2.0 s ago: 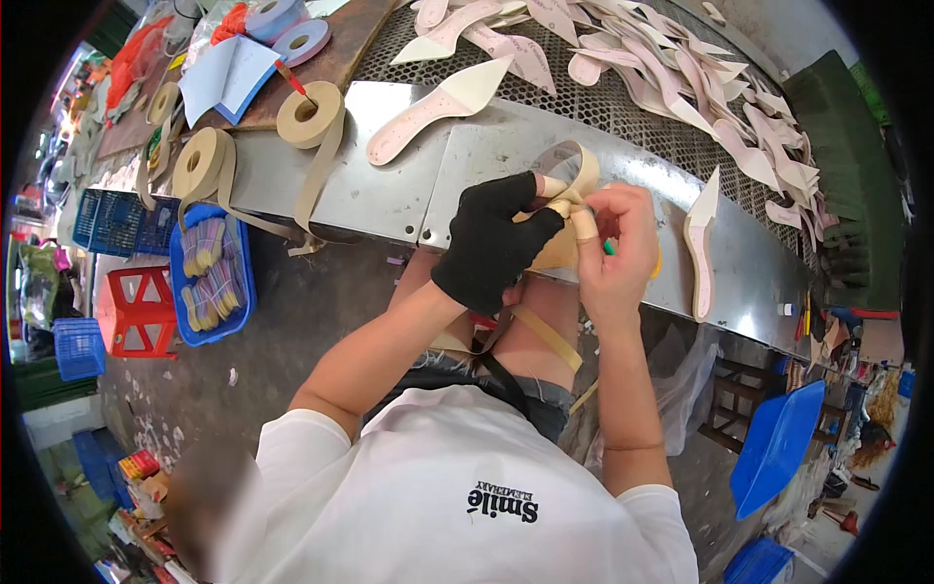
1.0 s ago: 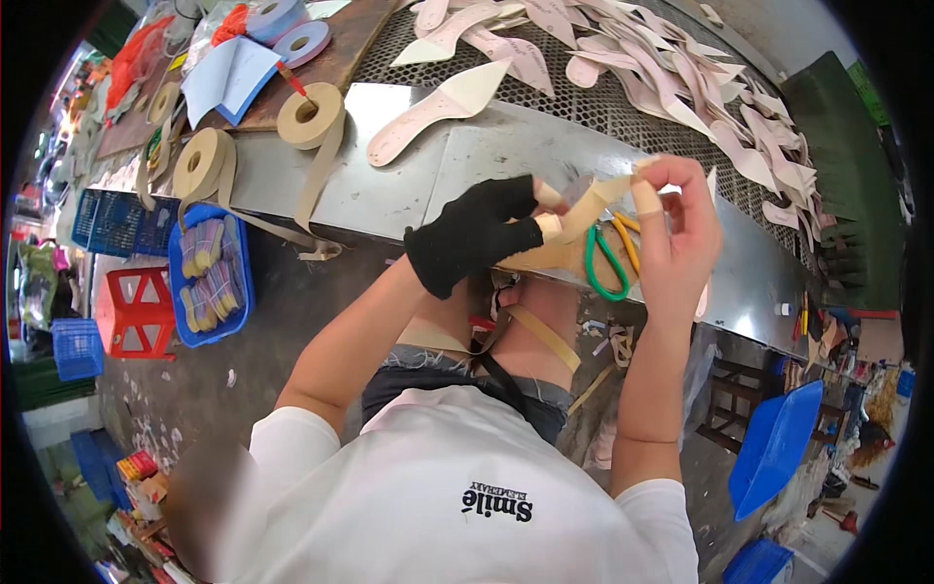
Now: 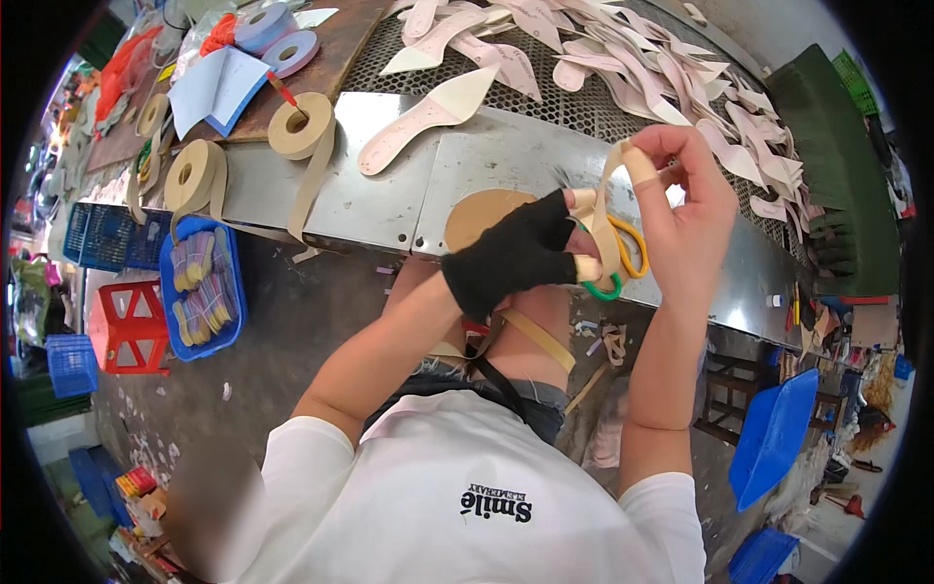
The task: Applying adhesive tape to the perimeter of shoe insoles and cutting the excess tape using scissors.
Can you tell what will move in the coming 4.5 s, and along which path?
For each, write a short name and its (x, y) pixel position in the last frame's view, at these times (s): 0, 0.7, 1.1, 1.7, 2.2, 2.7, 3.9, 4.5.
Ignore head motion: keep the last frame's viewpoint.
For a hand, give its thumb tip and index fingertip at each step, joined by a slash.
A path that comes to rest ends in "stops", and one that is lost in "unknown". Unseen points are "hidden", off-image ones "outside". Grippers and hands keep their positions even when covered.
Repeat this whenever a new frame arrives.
thin masking tape roll: (598, 245) (535, 144) (544, 134) (486, 166) (473, 169) stops
short piece of masking tape: (614, 161) (692, 232) (653, 215) (591, 192) (598, 211) (584, 197) (586, 221) (569, 193)
left hand: (591, 256)/(595, 199) (533, 188)/(584, 127) (541, 193)/(608, 148) (493, 189)/(500, 168) (577, 220)/(574, 209) (585, 203)/(574, 203) (559, 236)/(566, 216) (570, 189)/(569, 180)
right hand: (646, 163)/(647, 149) (697, 231)/(723, 212) (604, 207)/(614, 182) (612, 207)/(616, 183) (600, 214)/(602, 170) (578, 230)/(579, 177) (606, 201)/(580, 193) (566, 243)/(551, 221)

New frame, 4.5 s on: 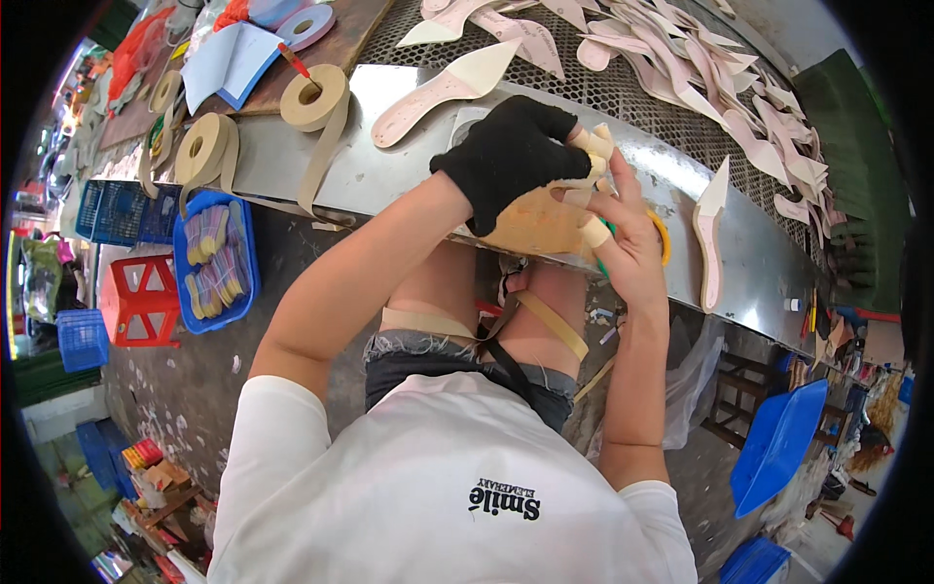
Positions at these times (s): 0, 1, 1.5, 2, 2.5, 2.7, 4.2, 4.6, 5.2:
thin masking tape roll: (484, 145) (484, 145) (484, 145) (484, 145) (484, 145) (484, 145) (484, 145) (484, 145) (785, 231)
short piece of masking tape: (587, 172) (645, 171) (645, 184) (586, 218) hidden hidden (555, 238) (527, 232) hidden
left hand: (588, 167)/(588, 159) (579, 163)/(582, 165) (615, 204)/(614, 201) (580, 226)/(590, 211) (589, 276)/(603, 242) (583, 264)/(599, 227) (547, 226)/(553, 222) (519, 244)/(523, 251) (417, 191)/(428, 176)
right hand: (582, 225)/(567, 200) (654, 207)/(640, 145) (641, 222)/(634, 161) (608, 253)/(628, 193) (591, 270)/(576, 242) (579, 281)/(565, 241) (539, 346)/(533, 209) (500, 319)/(508, 206) (756, 254)/(767, 245)

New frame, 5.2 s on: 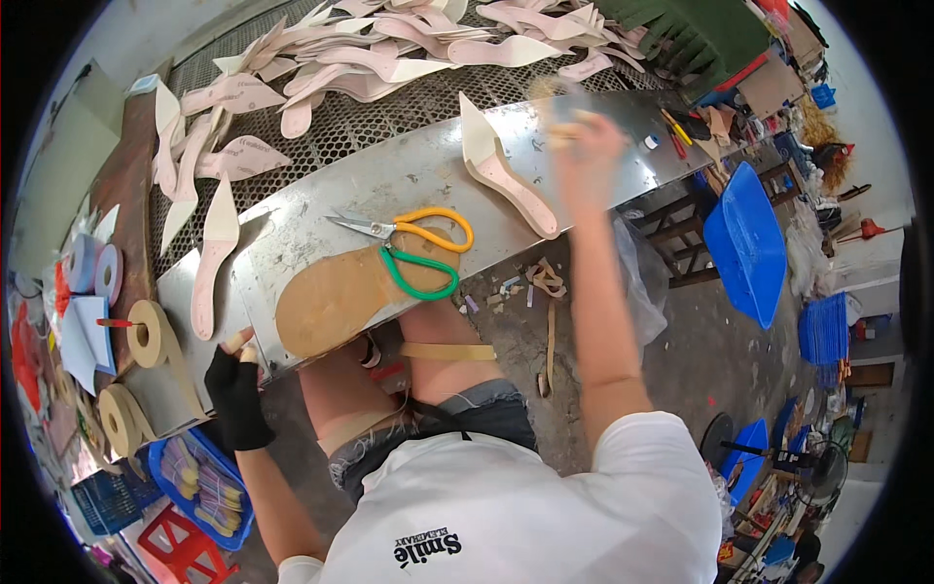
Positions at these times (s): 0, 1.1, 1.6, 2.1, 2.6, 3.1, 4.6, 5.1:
thin masking tape roll: (558, 105) (643, 154) stops
pink insole with beige edge binding: (496, 169) (366, 253) (368, 278) (358, 290) (358, 277) (330, 254) (229, 272) (228, 279)
left hand: (247, 352)/(247, 334) (329, 278)/(335, 262) (318, 286)/(336, 274) (310, 292)/(334, 275) (306, 296)/(326, 278) (294, 290)/(296, 271) (210, 266)/(215, 256) (238, 298)/(211, 266)
right hand: (558, 145)/(560, 129) (368, 277)/(371, 225) (349, 254)/(349, 263) (339, 270)/(333, 262) (350, 270)/(334, 258) (343, 286)/(336, 264) (201, 24)/(247, 26) unknown

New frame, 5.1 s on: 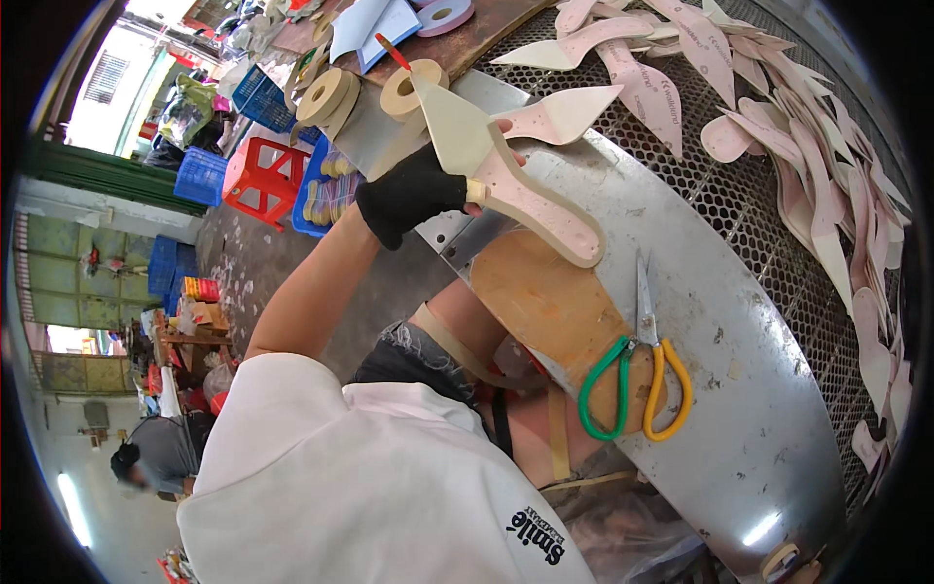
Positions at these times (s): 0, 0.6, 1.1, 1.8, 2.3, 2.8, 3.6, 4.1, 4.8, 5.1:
pink insole with beige edge binding: (493, 172) (479, 290) (494, 357) (500, 373) (514, 353) (514, 336) (524, 325) (527, 333) (523, 326) (520, 326)
yellow-handled awl: hidden hidden (543, 396) (544, 383) (524, 377) (536, 361) (539, 347) (530, 347) (517, 347) (525, 335)
left hand: (482, 194)/(503, 133) (413, 329)/(500, 241) (474, 303)/(521, 343) (463, 314)/(533, 355) (471, 303)/(540, 333) (463, 289)/(539, 314) (468, 271)/(542, 292) (465, 311)/(542, 307) (470, 283)/(540, 295) (465, 284)/(539, 300)

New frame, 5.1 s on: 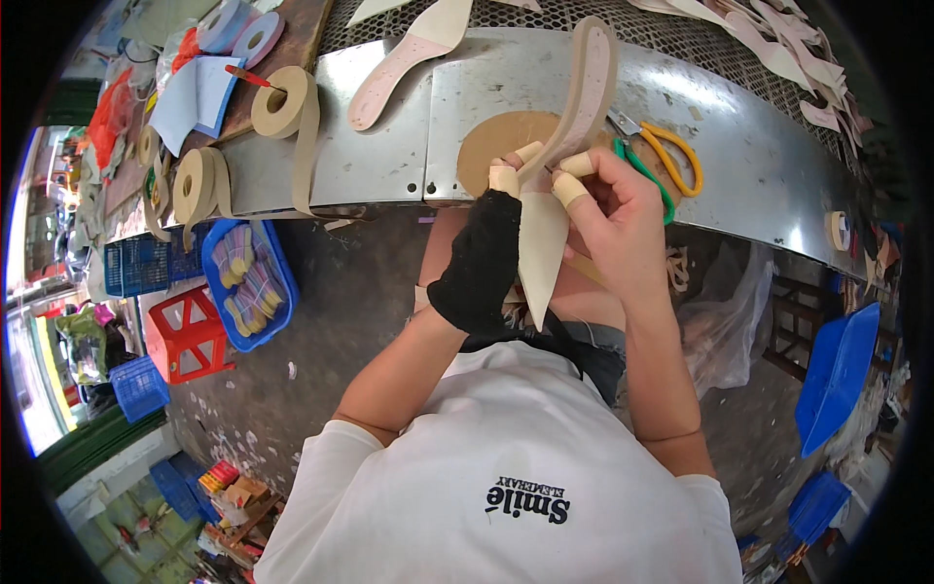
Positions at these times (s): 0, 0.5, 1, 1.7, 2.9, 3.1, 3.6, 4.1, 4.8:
pink insole with beige edge binding: (549, 172) (550, 162) (572, 172) (757, 141) stops
pink insole with white pointed toe: (407, 51) (407, 51) (407, 51) (407, 51) (392, 68) (483, 85) (501, 104) stops
yellow-handled awl: (559, 174) (606, 176) (653, 180) (802, 276) (852, 239) stops
left hand: (496, 152)/(543, 147) (514, 168)/(540, 150) (539, 180)/(551, 177) (515, 94)/(525, 102) (383, 74)/(377, 69) (461, 91)/(471, 90) (541, 339)/(557, 312) (525, 264)/(546, 229) (467, 167)/(464, 155)
right hand: (556, 185)/(556, 186) (542, 176)/(554, 182) (607, 167)/(605, 155) (737, 198)/(759, 196) (725, 262)/(715, 241) (611, 279)/(625, 264) (593, 239)/(580, 210) (619, 219)/(615, 186) (616, 162)/(607, 163)

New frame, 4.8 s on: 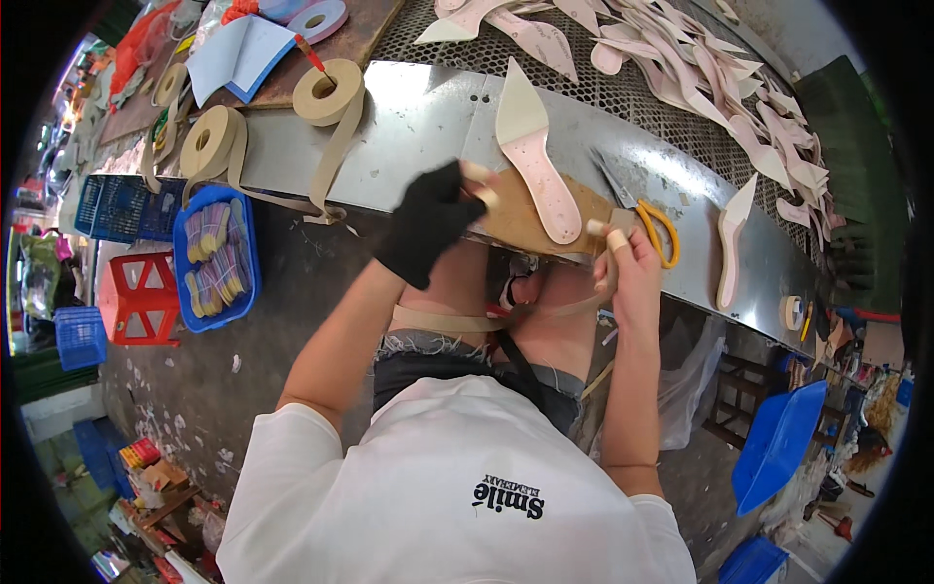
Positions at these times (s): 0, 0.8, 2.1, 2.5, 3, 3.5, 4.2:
long beige binding strip: (562, 308) (536, 290) (511, 318) (511, 309) (532, 329) (538, 346) (537, 288)
left hand: (494, 205)/(492, 194) (364, 429)/(369, 440) (388, 489)/(382, 476) (385, 475)/(375, 471) (426, 411)/(422, 399) (414, 304)/(414, 285) (501, 130)/(502, 118)
right hand: (614, 229)/(605, 228) (619, 221)/(606, 222) (572, 446)/(566, 438) (571, 440)/(562, 427) (575, 449)/(571, 442) (601, 374)/(602, 361) (627, 206)/(626, 194)

